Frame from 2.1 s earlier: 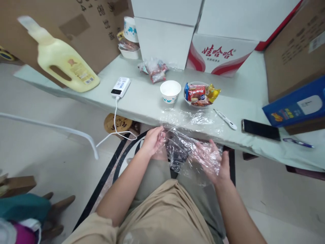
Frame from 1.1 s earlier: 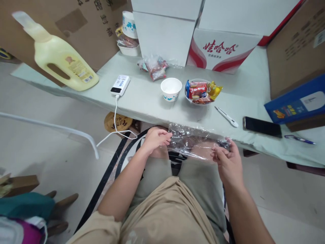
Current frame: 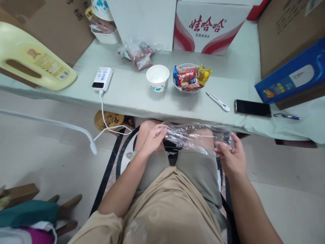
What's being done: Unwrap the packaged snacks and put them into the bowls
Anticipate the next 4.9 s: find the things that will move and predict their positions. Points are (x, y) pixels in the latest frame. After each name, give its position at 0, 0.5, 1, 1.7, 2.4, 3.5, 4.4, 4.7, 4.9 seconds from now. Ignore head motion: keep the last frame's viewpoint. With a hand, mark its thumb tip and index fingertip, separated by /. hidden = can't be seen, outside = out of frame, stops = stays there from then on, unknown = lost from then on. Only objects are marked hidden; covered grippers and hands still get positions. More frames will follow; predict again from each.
clear plastic wrap: (194, 138) (189, 136) (217, 133) (199, 154) (177, 146) (181, 144) (178, 146) (181, 139) (185, 132)
left hand: (169, 129)/(169, 133) (164, 130)/(164, 136) (174, 121)/(172, 129) (176, 152)/(172, 149) (147, 113)/(150, 113) (172, 138)/(170, 141) (166, 138)/(167, 143) (170, 141)/(173, 128) (174, 134)/(171, 129)
right hand: (219, 142)/(228, 133) (217, 142)/(224, 134) (258, 145)/(269, 140) (222, 169)/(229, 161) (175, 140)/(181, 140) (192, 146)/(191, 134) (196, 139)/(191, 144) (186, 140)/(193, 130) (189, 137)/(193, 137)

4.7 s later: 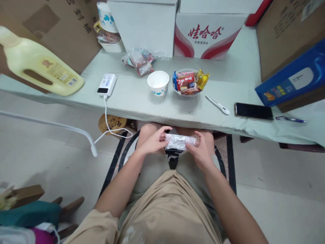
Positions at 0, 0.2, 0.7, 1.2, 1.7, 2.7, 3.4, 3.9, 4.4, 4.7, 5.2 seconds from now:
clear plastic wrap: (181, 142) (184, 134) (171, 125) hidden hidden (156, 85) stops
bowl filled with snack packets: (188, 82) (188, 82) (188, 82) (188, 82) (188, 82) (184, 79) (211, 68) (245, 57) (251, 8) stops
left hand: (170, 144)/(172, 130) (173, 136)/(170, 132) (172, 123)/(170, 120) (160, 87)/(162, 85) (162, 90)/(161, 89) (172, 130)/(170, 135) (169, 124)/(167, 130) (220, 87)/(220, 91) (210, 79)/(209, 83) (208, 82)/(208, 85) (173, 96)/(175, 93)
right hand: (186, 143)/(193, 132) (189, 140)/(193, 140) (194, 143)/(191, 140) (191, 157)/(188, 158) (189, 155)/(187, 157) (191, 88)/(191, 92) (222, 81)/(223, 82) (232, 80)/(231, 81) unknown

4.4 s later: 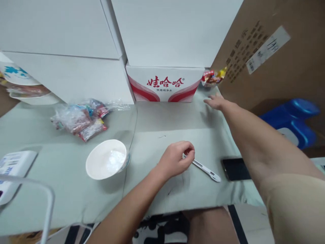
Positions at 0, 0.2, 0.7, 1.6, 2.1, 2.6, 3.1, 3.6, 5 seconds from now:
brown snack packet: hidden hidden hidden (63, 129) (80, 121) (140, 169) (156, 184) (71, 190) (136, 191)
clear plastic wrap: hidden hidden hidden (60, 128) (80, 120) (141, 168) (157, 183) (73, 188) (140, 190)
white utility knife: (204, 169) (204, 169) (204, 169) (204, 169) (204, 169) (204, 169) (204, 169) (198, 163) (148, 207)
left hand: (192, 151)/(193, 157) (191, 164)/(193, 167) (136, 233)/(141, 220) (34, 177)/(42, 193) (27, 180)/(31, 200) (11, 197)/(31, 216) (158, 202)/(151, 176) (63, 201)/(59, 185) (137, 207)/(137, 175)

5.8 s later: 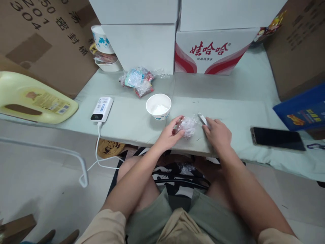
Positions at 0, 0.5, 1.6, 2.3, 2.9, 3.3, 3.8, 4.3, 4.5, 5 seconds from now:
brown snack packet: (185, 127) (178, 128) (176, 130) (182, 137) (206, 123) (197, 116) stops
clear plastic wrap: (188, 126) (177, 126) (167, 131) (169, 143) (161, 135) (154, 136) (171, 132) (180, 129) (182, 129) (187, 143)
white utility knife: (204, 121) (213, 127) stops
left hand: (185, 131)/(183, 117) (174, 124)/(173, 123) (149, 123)/(151, 126) (166, 123)/(168, 126) (150, 113)/(153, 121) (128, 109)/(135, 120) (155, 129)/(145, 115) (152, 127)/(153, 124) (150, 130)/(149, 133) (161, 118)/(155, 121)
right hand: (205, 125)/(204, 121) (185, 135)/(183, 123) (191, 144)/(186, 142) (182, 140)/(178, 130) (202, 122)/(203, 116) (184, 124)/(187, 115) (198, 124)/(204, 115) (210, 131)/(208, 126) (217, 132)/(217, 134) (215, 136)/(214, 135)

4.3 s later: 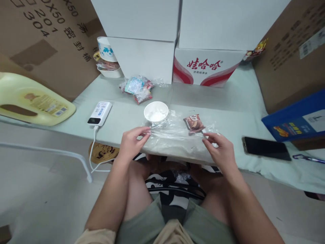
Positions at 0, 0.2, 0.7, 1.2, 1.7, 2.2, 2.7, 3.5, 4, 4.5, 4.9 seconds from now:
clear plastic wrap: (177, 136) (178, 136) (183, 150) (183, 169) (183, 148) (181, 142) (181, 141) (181, 149) (180, 141) (183, 152) (181, 142)
left hand: (149, 133)/(151, 130) (148, 136)/(147, 139) (159, 125)/(153, 128) (176, 139)/(172, 142) (165, 127)/(178, 133) (174, 135)/(170, 128) (175, 144)/(177, 138) (178, 142)/(172, 132) (178, 141)/(176, 137) (166, 137)/(169, 144) (174, 144)/(172, 130)
right hand: (204, 139)/(203, 135) (211, 141)/(211, 142) (209, 144)/(208, 143) (181, 165)/(181, 158) (186, 138)/(192, 142) (190, 139)/(195, 128) (190, 143)/(188, 143) (188, 142)/(189, 135) (188, 144)/(190, 145) (202, 142)/(195, 150) (190, 144)/(193, 141)

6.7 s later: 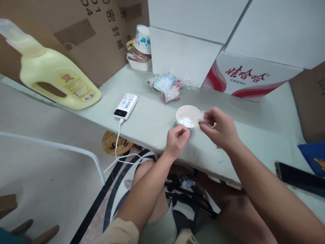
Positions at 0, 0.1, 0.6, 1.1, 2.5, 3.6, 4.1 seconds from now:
white paper bowl with blue pattern: (143, 39) (143, 39) (143, 39) (142, 43) (223, 155) (139, 86) (114, 80)
left hand: (190, 131)/(186, 139) (181, 125)/(178, 133) (165, 118)/(164, 127) (166, 113)/(165, 121) (219, 153)/(226, 131) (157, 112)/(158, 119) (151, 113)/(150, 121)
right hand: (201, 124)/(206, 124) (190, 120)/(190, 120) (183, 122)/(181, 127) (140, 65)/(139, 62) (220, 167)/(217, 152) (143, 73)/(145, 82) (136, 73)/(134, 64)

